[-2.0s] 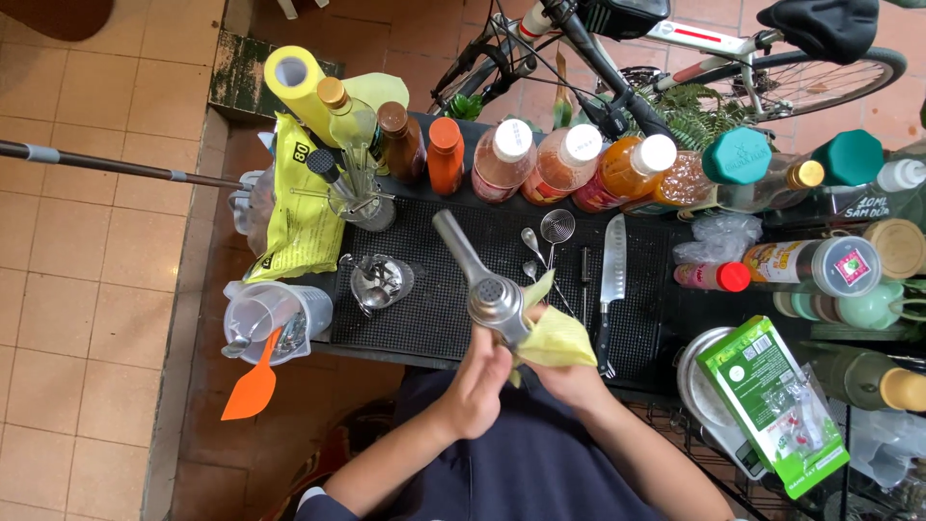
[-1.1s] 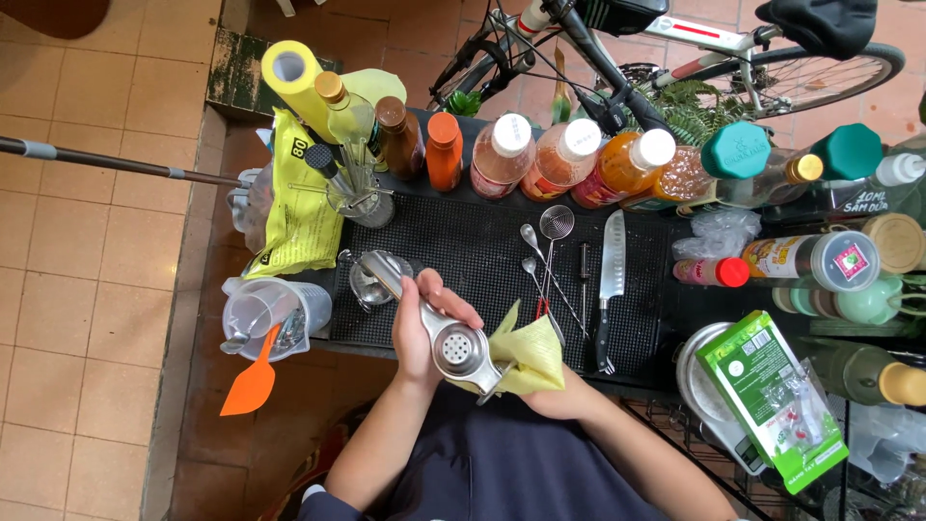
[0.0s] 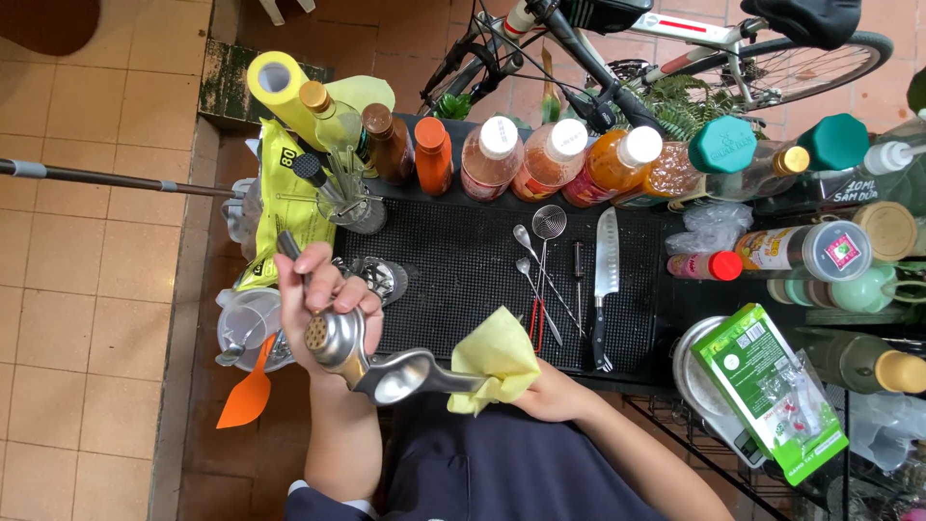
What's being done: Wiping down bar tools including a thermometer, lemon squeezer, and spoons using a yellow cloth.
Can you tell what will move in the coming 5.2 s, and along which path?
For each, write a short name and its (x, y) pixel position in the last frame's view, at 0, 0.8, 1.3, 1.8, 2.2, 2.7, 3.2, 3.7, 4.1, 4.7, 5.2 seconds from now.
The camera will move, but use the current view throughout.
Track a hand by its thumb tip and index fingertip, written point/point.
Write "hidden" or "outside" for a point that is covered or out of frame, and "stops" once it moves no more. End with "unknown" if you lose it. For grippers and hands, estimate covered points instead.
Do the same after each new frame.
steel lemon squeezer: (362, 365) (456, 335) (465, 344) (483, 362) (535, 287) (474, 297) (523, 314) (511, 348) (473, 344) (453, 344) (483, 343)
yellow cloth: (493, 360) (542, 359) (531, 360) (516, 358) (550, 316) (571, 291) (573, 286) (625, 309) (568, 307) (539, 292) (553, 297)
left hand: (277, 259)/(305, 270) (413, 273)/(447, 296) (433, 275)/(473, 299) (476, 309)/(529, 314) (512, 343)/(489, 291) (492, 352)/(466, 282) (539, 366)/(514, 294) (500, 403)/(499, 318) (464, 406)/(467, 319) (461, 368)/(449, 315) (490, 377)/(481, 317)
right hand: (494, 388)/(478, 374) (505, 374)/(508, 360) (532, 382)/(504, 382) (519, 368)/(500, 351) (545, 327)/(538, 302) (592, 299)/(579, 279) (632, 351)/(577, 275) (588, 317)/(578, 277) (527, 325)/(529, 285) (540, 289)/(534, 266) (550, 304)/(564, 263)

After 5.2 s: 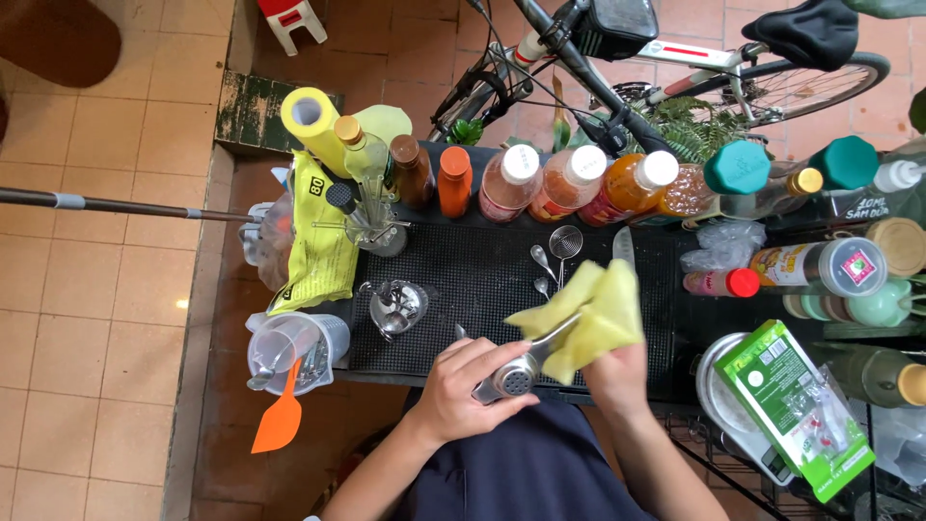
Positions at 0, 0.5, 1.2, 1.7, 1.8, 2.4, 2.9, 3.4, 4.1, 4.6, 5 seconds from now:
steel lemon squeezer: (527, 368) (537, 376) (541, 372) (529, 356) (541, 350) (570, 363) (563, 343) (562, 314) (553, 312) stops
yellow cloth: (586, 318) (582, 332) (612, 321) (558, 345) (571, 341) (597, 366) (582, 356) (581, 348) (534, 327) (529, 328) (540, 338)
left hand: (534, 401)/(524, 342) (542, 394)/(546, 343) (537, 403)/(544, 356) (545, 394)/(518, 323) (544, 410)/(504, 312) (518, 392)/(509, 374) (516, 385)/(501, 369) (527, 376)/(512, 362) (538, 376)/(529, 361) (539, 384)/(536, 361) (534, 378)/(527, 370)
right hand: (584, 326)/(595, 284) (571, 339)/(568, 321) (629, 304)/(620, 279) (544, 349)/(542, 325) (558, 339)/(552, 327) (600, 361)/(568, 340) (580, 353)/(559, 336) (567, 343)/(563, 320) (542, 348)/(540, 328) (538, 362)/(537, 340) (544, 350)/(534, 343)

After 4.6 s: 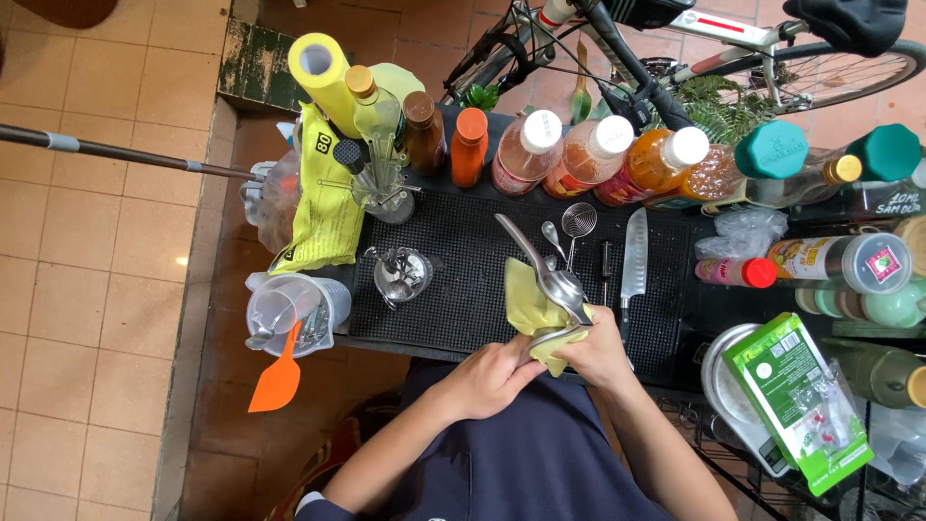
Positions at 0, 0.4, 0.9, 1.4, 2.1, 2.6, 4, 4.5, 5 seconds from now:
steel lemon squeezer: (560, 291) (556, 296) (595, 277) (603, 273) (603, 269) (650, 295) (544, 291) (488, 261) (496, 279)
yellow cloth: (532, 308) (543, 319) (594, 301) (569, 309) (569, 311) (612, 316) (537, 336) (512, 325) (504, 343)
left hand: (540, 366)/(538, 342) (535, 359)/(528, 351) (524, 377)/(511, 374) (524, 354)/(520, 363) (531, 362)/(516, 369) (546, 383)/(552, 379) (529, 314)/(535, 316) (488, 301)/(503, 292) (493, 316)/(504, 313)
right hand: (539, 343)/(540, 321) (546, 331)/(537, 324) (595, 289)/(583, 277) (580, 305)/(570, 290) (596, 298)/(558, 289) (641, 313)/(646, 293) (534, 370)/(569, 318) (514, 362)/(505, 344) (524, 356)/(506, 374)

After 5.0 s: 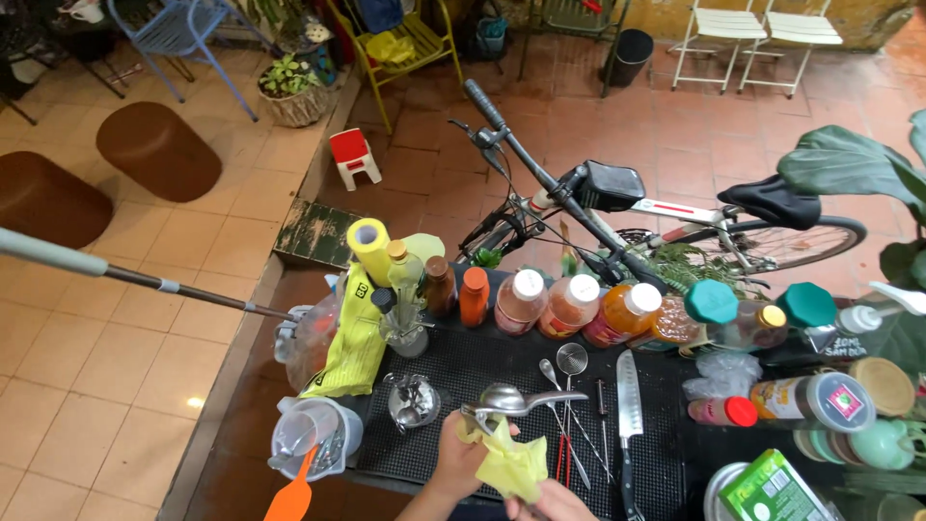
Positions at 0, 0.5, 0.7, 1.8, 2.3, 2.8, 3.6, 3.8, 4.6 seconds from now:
steel lemon squeezer: (503, 402) (486, 389) (475, 392) (452, 439) (490, 433) (482, 433) (530, 419) (521, 427) (529, 449)
yellow cloth: (511, 462) (521, 434) (520, 424) (531, 436) (544, 435) (546, 444) (579, 460) (534, 503) outside
left hand: (500, 434)/(511, 432) (481, 426)/(504, 402) (480, 428)/(503, 419) (478, 459)/(495, 454) (503, 452)/(521, 439) (514, 454)/(523, 437) (550, 462)/(553, 451) (517, 471)/(535, 463) outside
right hand: (533, 488)/(516, 510) (531, 468)/(513, 462) (554, 463)/(532, 470) (529, 483)/(539, 514) (546, 485)/(536, 505) (539, 503)/(527, 505) (567, 470)/(547, 445) (553, 446)/(540, 411) (617, 477)/(580, 474)

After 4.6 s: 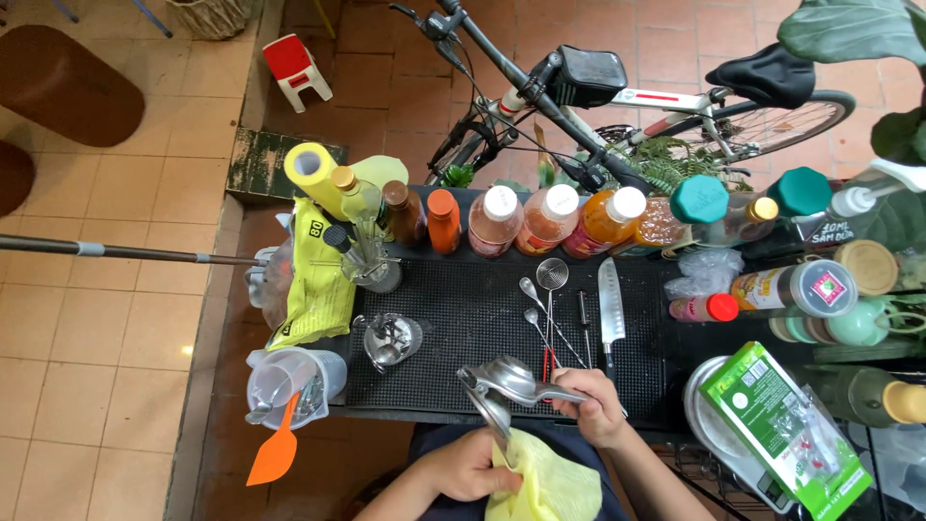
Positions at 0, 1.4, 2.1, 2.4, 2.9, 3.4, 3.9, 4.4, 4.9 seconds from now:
steel lemon squeezer: (506, 388) (486, 359) (499, 331) (484, 336) (464, 348) (503, 341) (465, 346) (454, 380) (437, 406)
yellow cloth: (544, 482) (555, 386) (528, 350) (530, 349) (503, 352) (496, 355) (506, 349) (487, 340) (501, 367)
left hand: (518, 472)/(530, 465) (525, 387)/(537, 377) (471, 380)/(507, 342) (496, 374)/(507, 352) (492, 363)/(487, 348) (488, 343)/(486, 347) (482, 360)/(488, 358) (465, 359)/(452, 335) (478, 375)/(478, 379)
right hand: (594, 409)/(558, 405) (543, 405)/(520, 401) (530, 397)/(520, 418) (536, 397)/(519, 420) (492, 435)/(503, 430) (576, 440)/(562, 450) (519, 434)/(525, 444) (524, 467)/(531, 467) (506, 481)/(519, 478)

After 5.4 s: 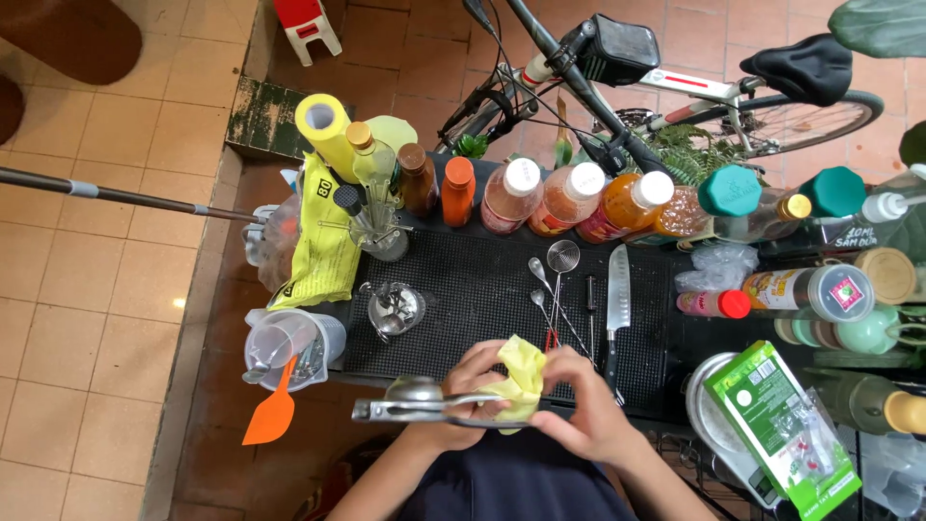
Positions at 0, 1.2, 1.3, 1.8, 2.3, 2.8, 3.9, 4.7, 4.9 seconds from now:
steel lemon squeezer: (441, 407) (462, 370) (462, 372) (435, 382) (434, 377) (465, 355) (518, 342) (543, 364) (530, 341)
yellow cloth: (518, 381) (512, 382) (510, 382) (493, 394) (561, 354) (508, 402) (581, 329) (595, 358) (567, 329)
left hand: (511, 406)/(512, 385) (436, 349)/(434, 331) (437, 354)/(434, 333) (403, 367)/(402, 337) (394, 360)/(389, 333) (489, 354)/(471, 332) (515, 358)/(504, 300) (519, 382)/(536, 382) (525, 373)/(543, 364)
right hand: (531, 418)/(546, 374) (517, 410)/(510, 385) (523, 413)/(509, 389) (495, 432)/(497, 395) (564, 371)/(555, 340) (508, 397)/(504, 362) (563, 364)/(602, 359) (577, 384)/(597, 381) (547, 361)/(538, 334)

